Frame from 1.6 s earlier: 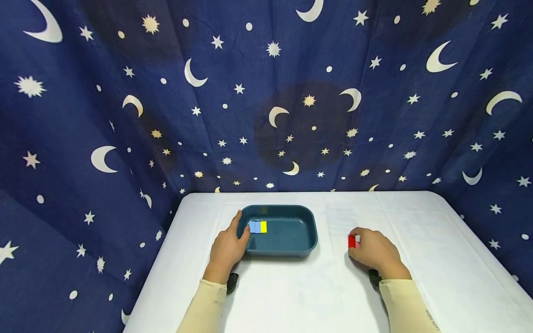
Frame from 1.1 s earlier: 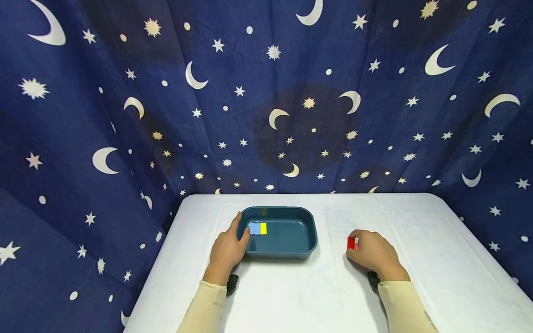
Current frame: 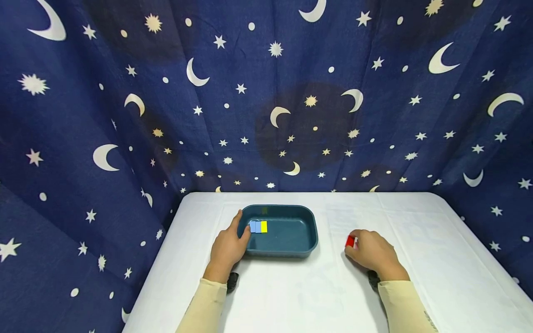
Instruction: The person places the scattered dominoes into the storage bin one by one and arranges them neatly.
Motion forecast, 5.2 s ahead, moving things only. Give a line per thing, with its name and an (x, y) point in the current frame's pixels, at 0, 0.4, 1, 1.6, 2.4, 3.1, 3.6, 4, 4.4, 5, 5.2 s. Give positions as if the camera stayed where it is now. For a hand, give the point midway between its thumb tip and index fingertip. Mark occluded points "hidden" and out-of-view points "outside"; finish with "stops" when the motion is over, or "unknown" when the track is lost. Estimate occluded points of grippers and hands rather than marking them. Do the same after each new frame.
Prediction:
red domino: (351, 241) (350, 241) (348, 238) (318, 209) (280, 210) (265, 216) (267, 219) (269, 223) stops
right hand: (360, 249) (360, 249) (359, 244) (327, 213) (286, 212) (272, 217) (274, 220) (277, 223) (276, 226) (281, 231) (281, 232)

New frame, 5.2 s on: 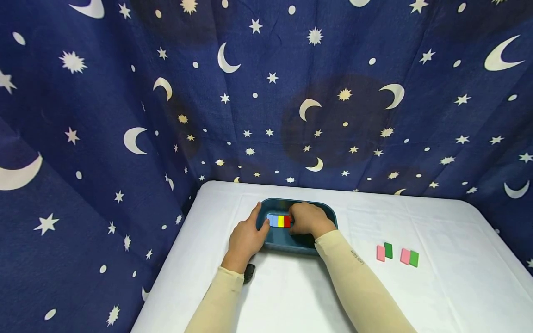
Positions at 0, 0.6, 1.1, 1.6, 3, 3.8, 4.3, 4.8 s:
right hand: (301, 229) (301, 229) (307, 223) (345, 220) (384, 230) (395, 247) (390, 249) (390, 250)

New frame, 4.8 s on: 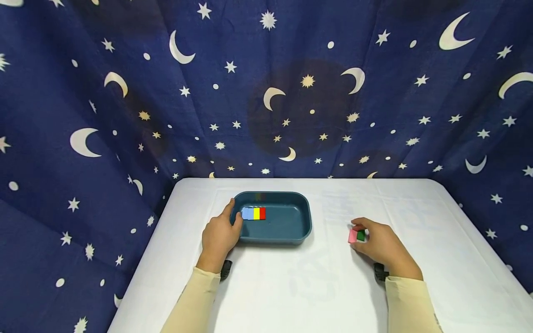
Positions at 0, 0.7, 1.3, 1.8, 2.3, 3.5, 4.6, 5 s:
pink domino: (352, 237) (352, 236) (353, 236) (352, 236) (351, 235) (351, 233) (346, 225) (342, 223)
right hand: (360, 234) (361, 235) (361, 234) (360, 235) (360, 235) (357, 232) (355, 223) (351, 221)

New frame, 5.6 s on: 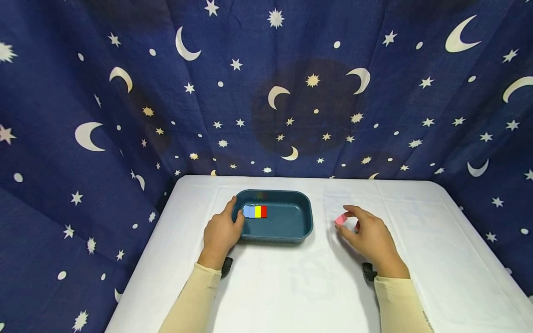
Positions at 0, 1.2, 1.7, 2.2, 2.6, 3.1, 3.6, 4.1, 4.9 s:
pink domino: (341, 220) (333, 218) (329, 218) (323, 219) (318, 220) (314, 219) (309, 216) (297, 210) (265, 198)
right hand: (350, 217) (344, 217) (338, 218) (333, 219) (328, 221) (325, 221) (321, 218) (306, 209) (274, 199)

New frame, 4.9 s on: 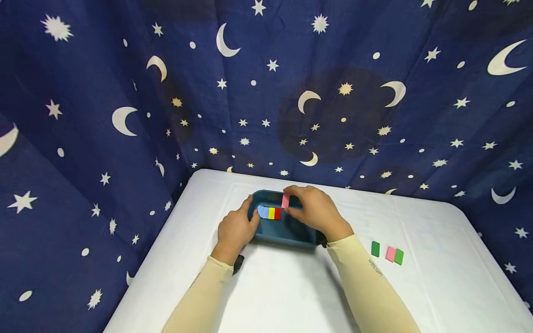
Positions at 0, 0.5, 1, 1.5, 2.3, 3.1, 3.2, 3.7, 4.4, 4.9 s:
pink domino: (286, 201) (277, 207) (280, 211) (283, 214) stops
right hand: (293, 203) (285, 211) (292, 210) (291, 213) (288, 214) (299, 206) (301, 207) (315, 214) (349, 228) (377, 225)

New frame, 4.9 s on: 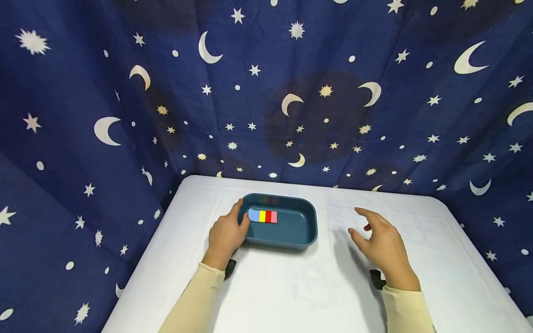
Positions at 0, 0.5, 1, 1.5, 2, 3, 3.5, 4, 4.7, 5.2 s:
right hand: (362, 221) (366, 230) (370, 241) stops

